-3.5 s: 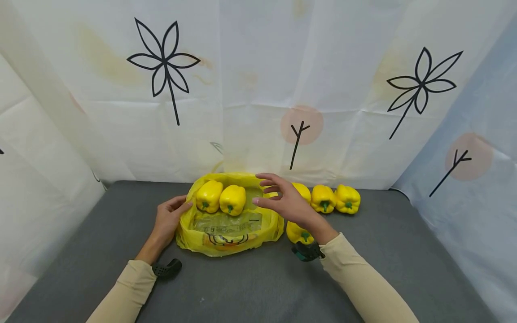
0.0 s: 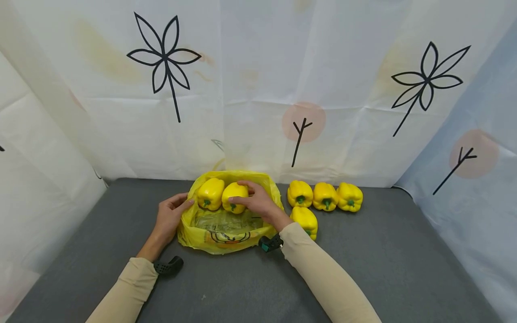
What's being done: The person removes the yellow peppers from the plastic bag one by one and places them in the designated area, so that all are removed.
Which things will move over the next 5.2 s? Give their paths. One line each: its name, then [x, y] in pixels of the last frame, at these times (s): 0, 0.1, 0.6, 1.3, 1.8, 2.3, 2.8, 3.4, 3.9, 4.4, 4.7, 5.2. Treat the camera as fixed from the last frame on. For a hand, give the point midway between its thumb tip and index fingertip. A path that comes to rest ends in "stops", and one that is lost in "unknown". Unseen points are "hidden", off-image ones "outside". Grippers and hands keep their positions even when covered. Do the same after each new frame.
yellow bell pepper: [234, 197] [234, 197] [235, 197] [236, 199] [238, 201] [244, 202] [250, 202] [261, 201] [272, 201] [282, 200] [289, 200] [299, 201]
right hand: [231, 191] [231, 191] [232, 190] [232, 195] [236, 197] [241, 199] [248, 199] [259, 198] [271, 198] [281, 198] [289, 197] [299, 197]

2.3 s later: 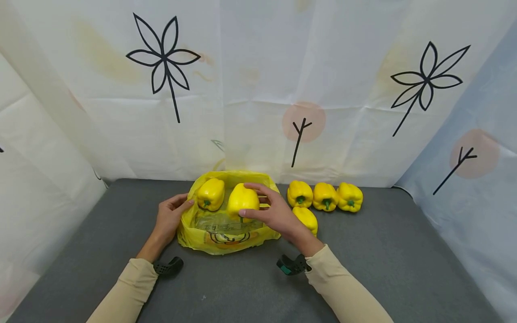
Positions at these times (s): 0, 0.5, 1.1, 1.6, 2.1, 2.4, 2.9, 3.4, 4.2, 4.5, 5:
yellow bell pepper: [243, 203] [250, 203] [261, 201] [272, 201] [282, 200] [289, 200] [298, 201] [309, 200] [324, 200] [330, 202] [336, 205]
right hand: [240, 199] [247, 199] [258, 198] [270, 198] [280, 198] [288, 198] [298, 198] [310, 196] [326, 196] [331, 197] [339, 199]

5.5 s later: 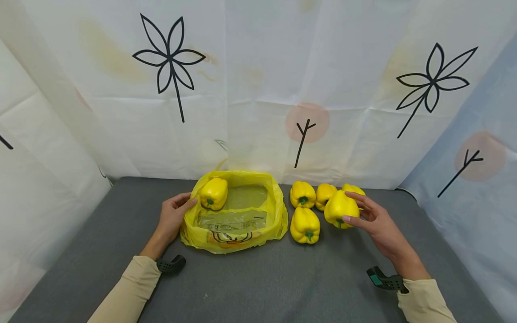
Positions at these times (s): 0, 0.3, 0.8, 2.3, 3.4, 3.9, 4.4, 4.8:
yellow bell pepper: [342, 209] [341, 212] [338, 218] [333, 223] stops
right hand: [345, 205] [344, 207] [341, 212] [335, 218] [337, 215] [343, 212] [345, 206] [344, 202]

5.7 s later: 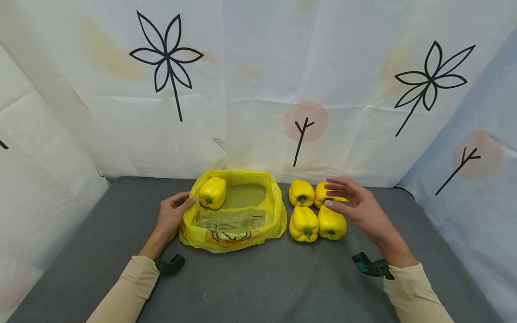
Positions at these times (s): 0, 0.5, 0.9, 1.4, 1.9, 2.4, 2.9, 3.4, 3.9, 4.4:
right hand: [326, 191] [309, 187] [297, 184] [281, 180] [264, 178] [247, 178] [231, 178] [220, 181] [214, 181] [213, 182]

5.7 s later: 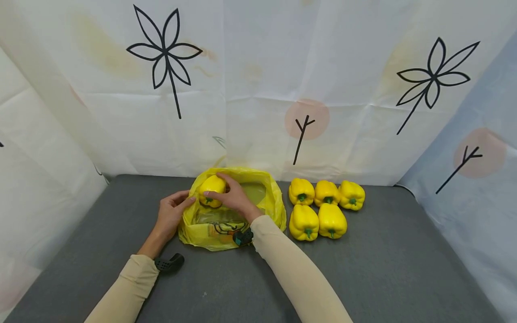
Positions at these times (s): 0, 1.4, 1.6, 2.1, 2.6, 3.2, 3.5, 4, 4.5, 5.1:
yellow bell pepper: [212, 191] [212, 192] [212, 191] [210, 191] [212, 192] [219, 195] [225, 197] [238, 205] [254, 212] [275, 212]
right hand: [209, 182] [209, 185] [208, 184] [207, 184] [208, 186] [217, 191] [222, 194] [235, 202] [252, 209] [274, 210]

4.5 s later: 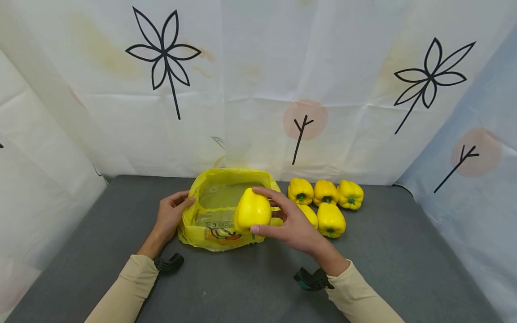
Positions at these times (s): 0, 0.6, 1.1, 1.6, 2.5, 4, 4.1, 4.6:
yellow bell pepper: [253, 212] [274, 212] [291, 209] [306, 208] [334, 198] [366, 208] [366, 210] [362, 219]
right hand: [251, 209] [273, 209] [291, 208] [307, 204] [336, 193] [369, 201] [368, 203] [365, 211]

